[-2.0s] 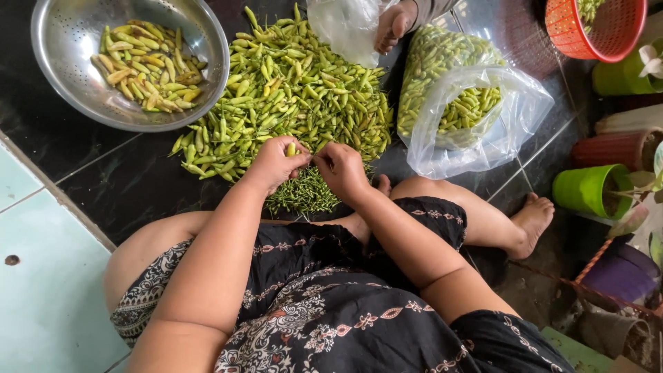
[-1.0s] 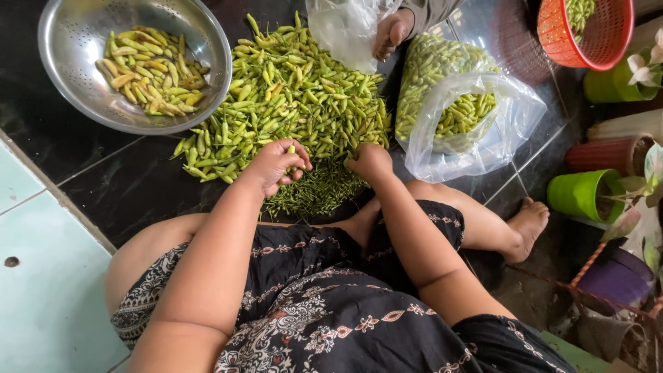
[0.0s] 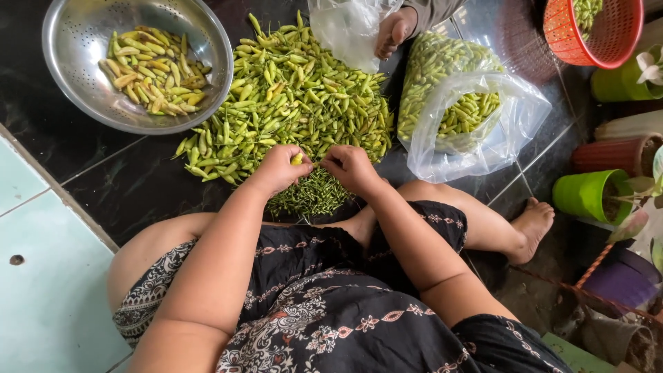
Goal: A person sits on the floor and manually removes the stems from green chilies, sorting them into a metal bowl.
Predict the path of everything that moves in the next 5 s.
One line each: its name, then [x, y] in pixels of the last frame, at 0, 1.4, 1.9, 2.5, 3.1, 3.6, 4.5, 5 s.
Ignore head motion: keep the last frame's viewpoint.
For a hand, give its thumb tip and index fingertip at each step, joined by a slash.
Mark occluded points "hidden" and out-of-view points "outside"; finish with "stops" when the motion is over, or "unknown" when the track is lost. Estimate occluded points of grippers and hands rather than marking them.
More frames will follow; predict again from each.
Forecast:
handful of green chilies: [296, 159] [294, 153] [290, 168] [286, 187] [294, 192] [296, 197] stops
left hand: [310, 169]/[309, 166] [306, 146]/[305, 144] [125, 234]/[109, 232] [300, 193]/[300, 186] [310, 198]/[303, 194] [302, 184]/[305, 186] [310, 188]/[306, 190] [310, 186]/[310, 183]
right hand: [324, 158]/[327, 165] [346, 162]/[361, 159] [360, 159]/[367, 156] [334, 176]/[339, 176] [314, 190]/[320, 193] [355, 157]/[356, 162] [344, 161]/[353, 174] [342, 174]/[344, 180]

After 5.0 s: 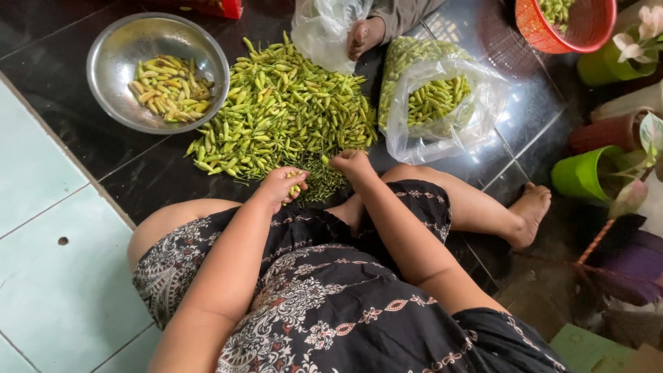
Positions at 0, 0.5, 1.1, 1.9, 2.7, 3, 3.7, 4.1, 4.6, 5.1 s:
handful of green chilies: [294, 188] [268, 171] [288, 180] [289, 178] [400, 120] hidden hidden hidden hidden hidden
left hand: [304, 174]/[306, 173] [269, 156]/[270, 158] [297, 173]/[296, 172] [301, 179]/[299, 176] [413, 126]/[408, 120] [448, 86]/[439, 82] [281, 81]/[331, 85] [303, 108]/[327, 108] [292, 124]/[301, 123] [256, 161]/[261, 160]
right hand: [332, 162]/[335, 167] [309, 176]/[311, 173] [310, 163]/[314, 168] [308, 159]/[311, 164] [332, 162]/[336, 153] [348, 152]/[349, 145] [350, 142]/[349, 139] [329, 150]/[330, 140] [419, 115]/[427, 105] [457, 123]/[481, 130]

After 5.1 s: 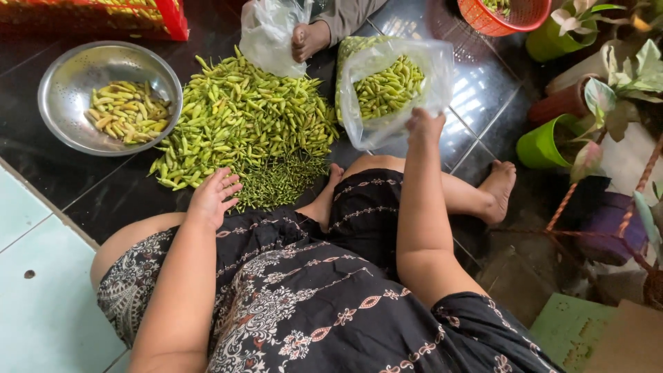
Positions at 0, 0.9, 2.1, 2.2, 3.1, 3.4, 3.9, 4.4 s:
handful of green chilies: hidden hidden [261, 173] [260, 177] [251, 177] [245, 185] [242, 189] [263, 185]
left hand: [219, 168]/[227, 169] [228, 164]/[230, 169] [269, 176]/[266, 173] [266, 177]/[263, 179] [248, 173]/[249, 175] [242, 178]/[244, 173] [246, 174]/[248, 171] [268, 181]/[268, 181]
right hand: [418, 107]/[444, 111] [340, 133]/[346, 125] [275, 183]/[266, 167] [270, 186]/[263, 173] [278, 177]/[279, 162] [328, 140]/[333, 136] [316, 133]/[319, 136] [272, 172]/[276, 175]

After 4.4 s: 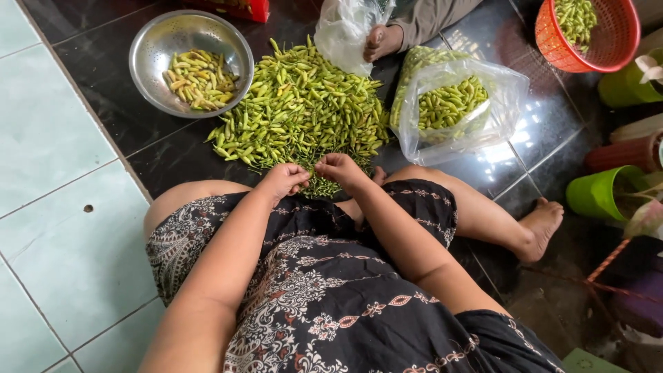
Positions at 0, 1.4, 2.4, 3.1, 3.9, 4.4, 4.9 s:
handful of green chilies: [302, 177] [291, 182] [292, 174] [290, 170] [288, 180] [300, 170] [296, 173]
left hand: [308, 175]/[308, 175] [301, 168]/[301, 171] [305, 177]/[302, 175] [299, 171]/[300, 175] [296, 167]/[298, 169] [311, 168]/[309, 167] [307, 172]/[304, 177]
right hand: [315, 167]/[319, 171] [334, 141]/[337, 136] [308, 175]/[313, 178] [317, 159]/[323, 165] [368, 120]/[371, 121] [319, 159]/[324, 163] [310, 166]/[316, 172]

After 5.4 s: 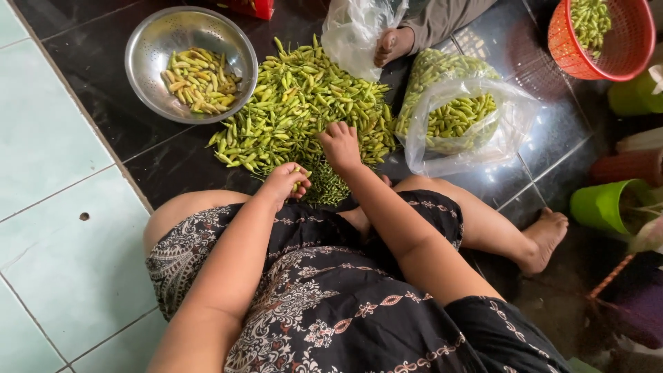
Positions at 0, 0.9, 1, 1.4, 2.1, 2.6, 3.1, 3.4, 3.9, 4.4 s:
right hand: [325, 135]/[322, 139] [312, 165]/[318, 170] [311, 166]/[317, 172] [337, 161]/[338, 160] [330, 155]/[333, 152] [333, 155]/[334, 155] [311, 163]/[312, 162] [310, 163]/[312, 165] [312, 164]/[312, 166] [340, 166]/[342, 151]

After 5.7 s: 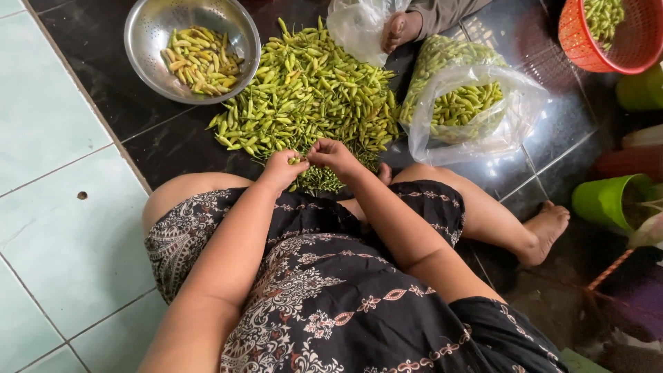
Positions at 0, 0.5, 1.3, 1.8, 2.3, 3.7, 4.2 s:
handful of green chilies: [294, 161] [300, 169] [276, 154] [269, 149] [285, 148] [297, 164] [311, 174]
left hand: [308, 163]/[303, 163] [301, 161]/[301, 163] [274, 136]/[278, 139] [269, 133]/[267, 135] [299, 143]/[296, 141] [302, 155]/[306, 151] [324, 173]/[326, 168]
right hand: [306, 157]/[310, 156] [322, 155]/[318, 139] [305, 146]/[304, 141] [291, 145]/[300, 147] [311, 152]/[312, 148] [330, 146]/[320, 150] [356, 157]/[323, 158]

